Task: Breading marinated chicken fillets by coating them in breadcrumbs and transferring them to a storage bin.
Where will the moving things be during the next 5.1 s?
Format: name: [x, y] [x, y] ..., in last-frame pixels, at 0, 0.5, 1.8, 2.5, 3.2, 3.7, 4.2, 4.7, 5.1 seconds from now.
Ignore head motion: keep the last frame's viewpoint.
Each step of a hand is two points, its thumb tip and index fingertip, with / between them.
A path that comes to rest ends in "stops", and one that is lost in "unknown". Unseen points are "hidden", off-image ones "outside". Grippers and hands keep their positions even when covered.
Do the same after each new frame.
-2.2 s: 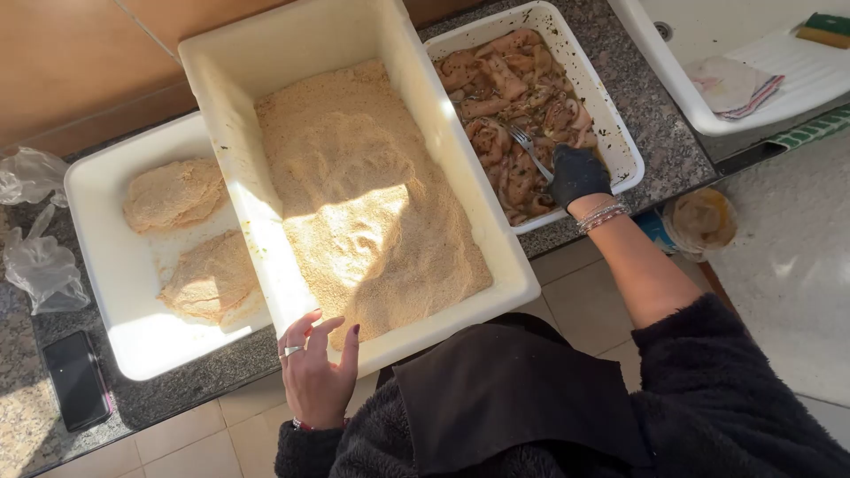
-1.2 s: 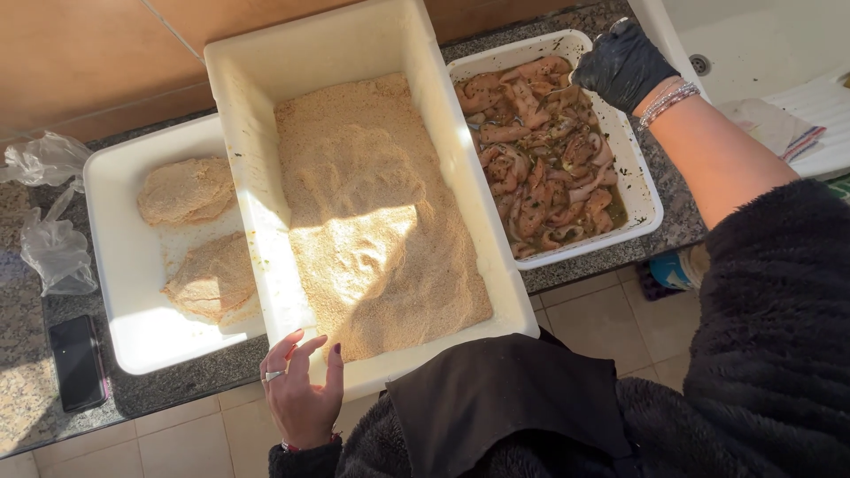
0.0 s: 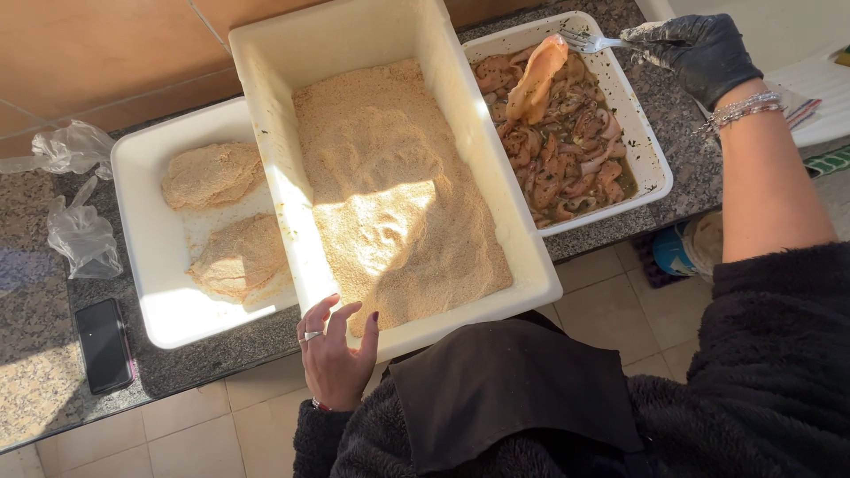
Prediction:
metal fork: [600, 42] hidden [403, 148] [430, 168] [451, 193] stops
broad chicken fillet: [535, 80] hidden [393, 184] [399, 183] [399, 183] hidden hidden hidden hidden

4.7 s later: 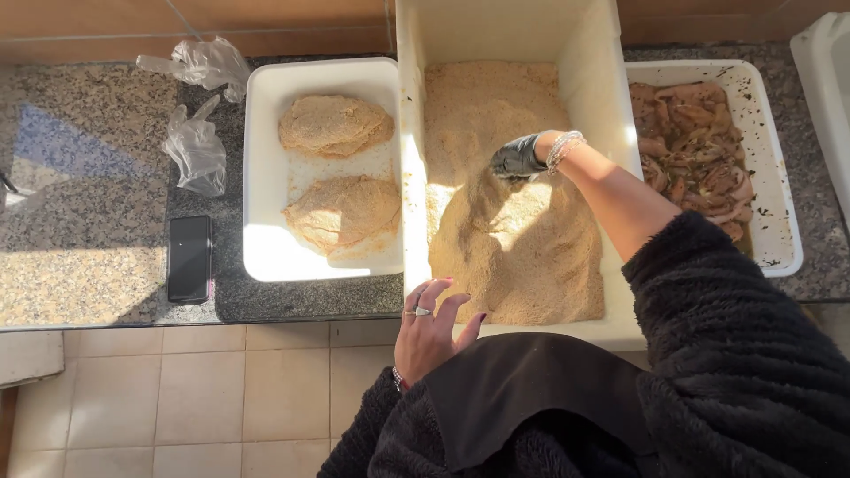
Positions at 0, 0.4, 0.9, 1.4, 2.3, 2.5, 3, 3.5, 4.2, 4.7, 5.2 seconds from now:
broad chicken fillet: hidden hidden hidden hidden hidden hidden hidden [498, 206] [514, 165] [507, 177] [507, 177]
right hand: [495, 181]/[499, 181] [523, 216]/[530, 218] [485, 229]/[490, 227] [458, 210]/[449, 171] [525, 195]/[541, 206] [509, 224]/[512, 224] [490, 225]/[490, 225] [521, 173]/[522, 171] [526, 143]/[519, 103] [510, 279]/[504, 240] [523, 241]/[522, 219]

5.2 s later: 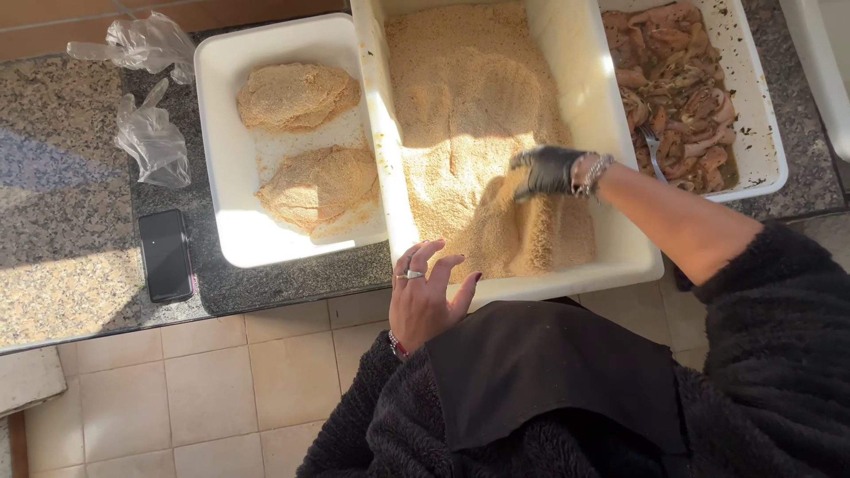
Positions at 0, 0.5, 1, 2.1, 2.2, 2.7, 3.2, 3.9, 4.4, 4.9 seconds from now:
broad chicken fillet: [489, 130] [489, 130] hidden hidden hidden hidden hidden hidden [483, 173] [513, 104]
left hand: [473, 273]/[456, 256] [476, 272]/[458, 256] [475, 261]/[458, 249] [470, 255]/[453, 244] [471, 256]/[454, 245] [472, 256]/[455, 244] [475, 257]/[457, 247] [476, 270]/[459, 256] [478, 275]/[460, 260] [479, 281]/[461, 264]
right hand: [511, 193]/[507, 171] [496, 172]/[495, 168] [466, 189]/[472, 188] [505, 187]/[513, 188] [496, 207]/[490, 208] [455, 132]/[458, 129] [466, 171]/[471, 171] [499, 230]/[495, 210] [502, 181]/[496, 166] [536, 56]/[534, 50]

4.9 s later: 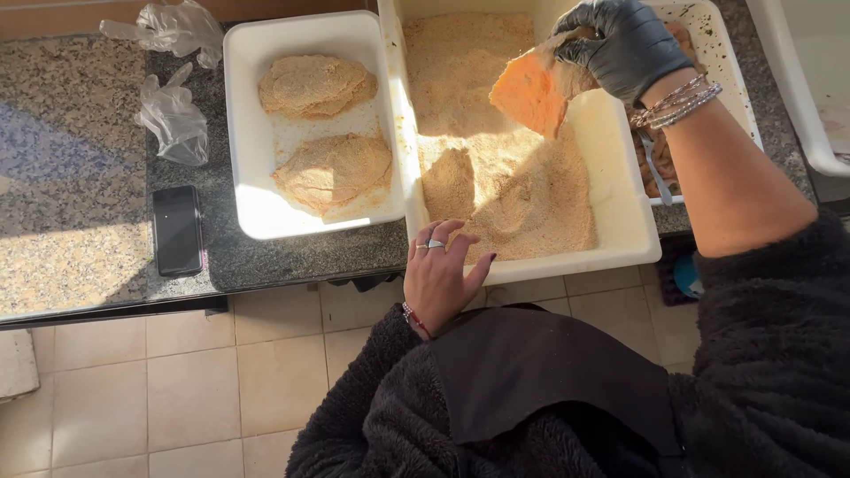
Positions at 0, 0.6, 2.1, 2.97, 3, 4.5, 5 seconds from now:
metal fork: [655, 169] hidden [672, 156] hidden hidden [586, 134] [569, 159]
broad chicken fillet: [535, 88] [356, 74] [328, 170] stops
narrow chicken fillet: hidden hidden hidden hidden hidden [519, 131] [506, 159]
left hand: [490, 256]/[473, 239] [498, 260]/[480, 243] [486, 249]/[470, 235] [502, 227]/[488, 220] [502, 227]/[489, 220] [507, 239]/[495, 231] [505, 249]/[493, 239]
right hand: [558, 48]/[557, 42] [363, 22]/[364, 27] [648, 177]/[663, 154] [678, 35]/[689, 54] [686, 33]/[695, 53] [588, 151]/[578, 146] [573, 160]/[577, 162]

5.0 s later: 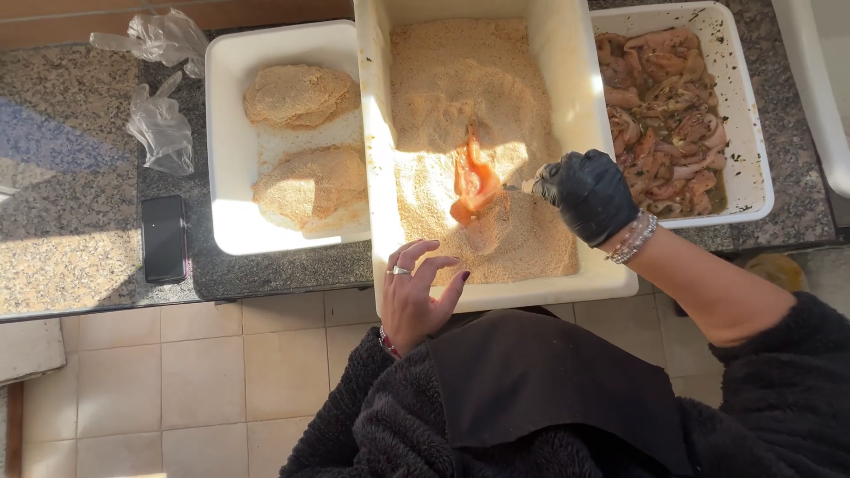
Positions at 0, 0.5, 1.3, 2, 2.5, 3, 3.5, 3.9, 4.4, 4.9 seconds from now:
metal fork: [519, 187] [508, 155] [538, 138] [566, 122] stops
left hand: [464, 274]/[452, 264] [464, 277]/[452, 264] [451, 274]/[440, 262] [430, 269]/[417, 255] [431, 270]/[418, 256] [433, 274]/[417, 261] [433, 265]/[416, 254] stops
right hand: [543, 178]/[548, 180] [537, 157]/[542, 159] [688, 120]/[694, 130] [519, 176]/[512, 145] [497, 144]/[493, 137] [474, 159]/[471, 161] [475, 171]/[476, 171] [459, 159]/[445, 163] [496, 221]/[496, 218] [480, 167]/[490, 173]

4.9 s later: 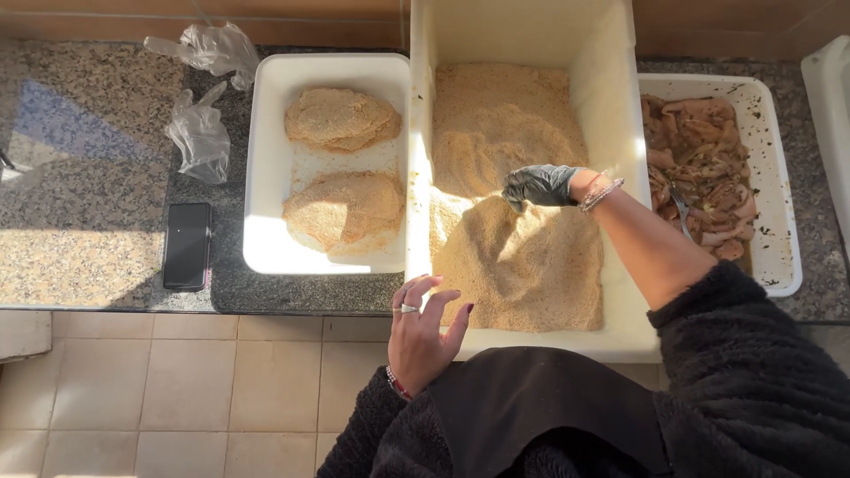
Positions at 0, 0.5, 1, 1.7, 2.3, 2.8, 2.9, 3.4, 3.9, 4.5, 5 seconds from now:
narrow chicken fillet: hidden hidden [515, 238] [509, 192] [502, 186] stops
right hand: [511, 205]/[519, 212] [516, 236]/[518, 239] [529, 267]/[521, 241] [522, 154]/[518, 133] [534, 258]/[536, 217] [563, 234]/[545, 202] [548, 219]/[526, 186] [565, 255]/[550, 240] [533, 241]/[533, 209] [536, 244]/[543, 244] [505, 210]/[500, 209]

